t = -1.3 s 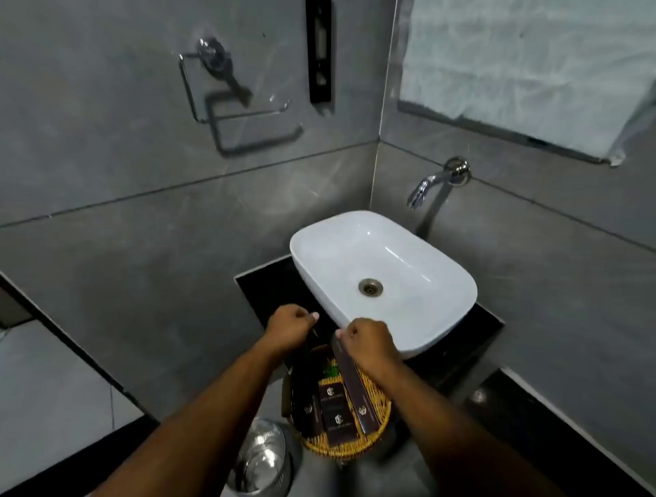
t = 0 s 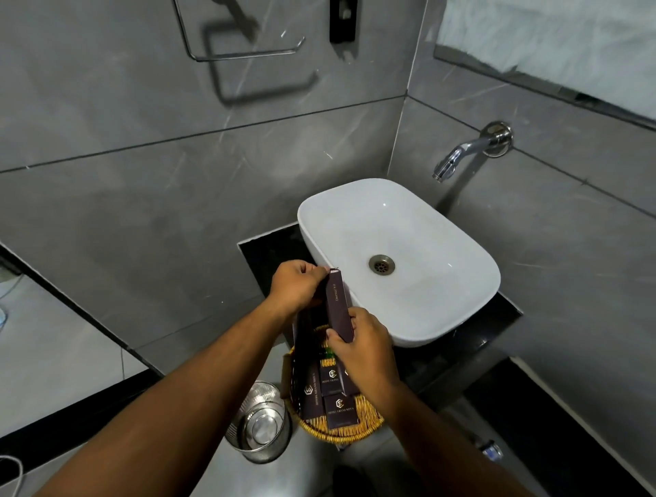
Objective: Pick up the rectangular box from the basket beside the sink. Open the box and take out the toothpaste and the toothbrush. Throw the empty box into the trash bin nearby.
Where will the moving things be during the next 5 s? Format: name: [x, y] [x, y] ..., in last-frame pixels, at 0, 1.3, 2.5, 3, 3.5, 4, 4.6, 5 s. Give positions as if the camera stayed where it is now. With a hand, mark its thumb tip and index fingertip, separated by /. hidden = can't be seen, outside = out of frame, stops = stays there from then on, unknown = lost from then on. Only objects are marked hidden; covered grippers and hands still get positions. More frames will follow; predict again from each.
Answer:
long dark brown box: [340, 316] [315, 335] [254, 236] [280, 303] [283, 306] [290, 318] [223, 336] [226, 389]
small toothpaste tube: hidden hidden [354, 316] [340, 297] [420, 242] [362, 289] [340, 300] [308, 313]
white toothbrush: hidden hidden hidden hidden [370, 257] [346, 334] [331, 371] [318, 385]
left hand: [328, 265]/[320, 280] [339, 312]/[336, 313] [328, 302]/[311, 287] [305, 307]/[290, 306] [307, 290]/[302, 287] [298, 293]/[293, 279] [212, 315]/[206, 312] [223, 372]/[217, 367]
right hand: [326, 329]/[343, 311] [354, 277]/[353, 270] [359, 292]/[343, 305] [344, 288]/[344, 290] [436, 234]/[431, 227] [370, 263]/[368, 256] [332, 296]/[332, 286] [301, 310]/[301, 303]

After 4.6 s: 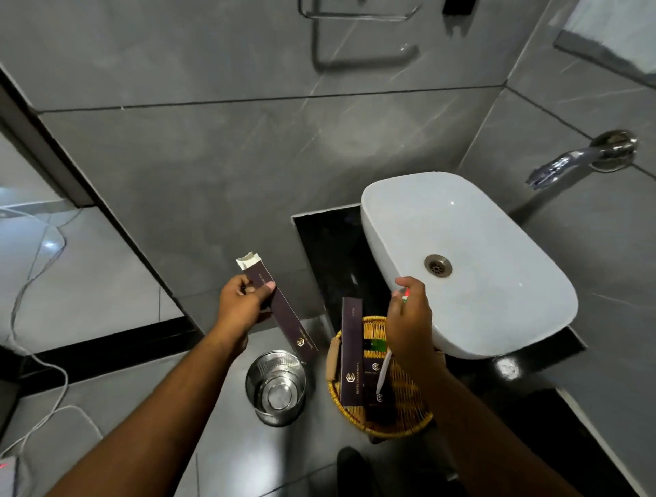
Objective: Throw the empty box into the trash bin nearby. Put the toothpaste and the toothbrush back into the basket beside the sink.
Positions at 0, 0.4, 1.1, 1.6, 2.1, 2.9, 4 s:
long dark brown box: [279, 307] [263, 355] [268, 357] [288, 383] [288, 383] hidden hidden
small toothpaste tube: [405, 296] [363, 301] [367, 300] [417, 306] [426, 340] [424, 386] [410, 376]
white toothbrush: [385, 367] [366, 376] [365, 369] [397, 392] [409, 382] [411, 377] [404, 377]
left hand: [271, 285]/[266, 281] [263, 338]/[257, 333] [264, 341]/[253, 342] [405, 361]/[404, 368] [408, 384]/[408, 383] [412, 374]/[418, 384] [388, 369]/[393, 375]
right hand: [397, 291]/[397, 280] [357, 297]/[357, 289] [357, 299]/[355, 291] [404, 298]/[399, 298] [435, 308]/[450, 287] [421, 357]/[425, 331] [414, 367]/[415, 368]

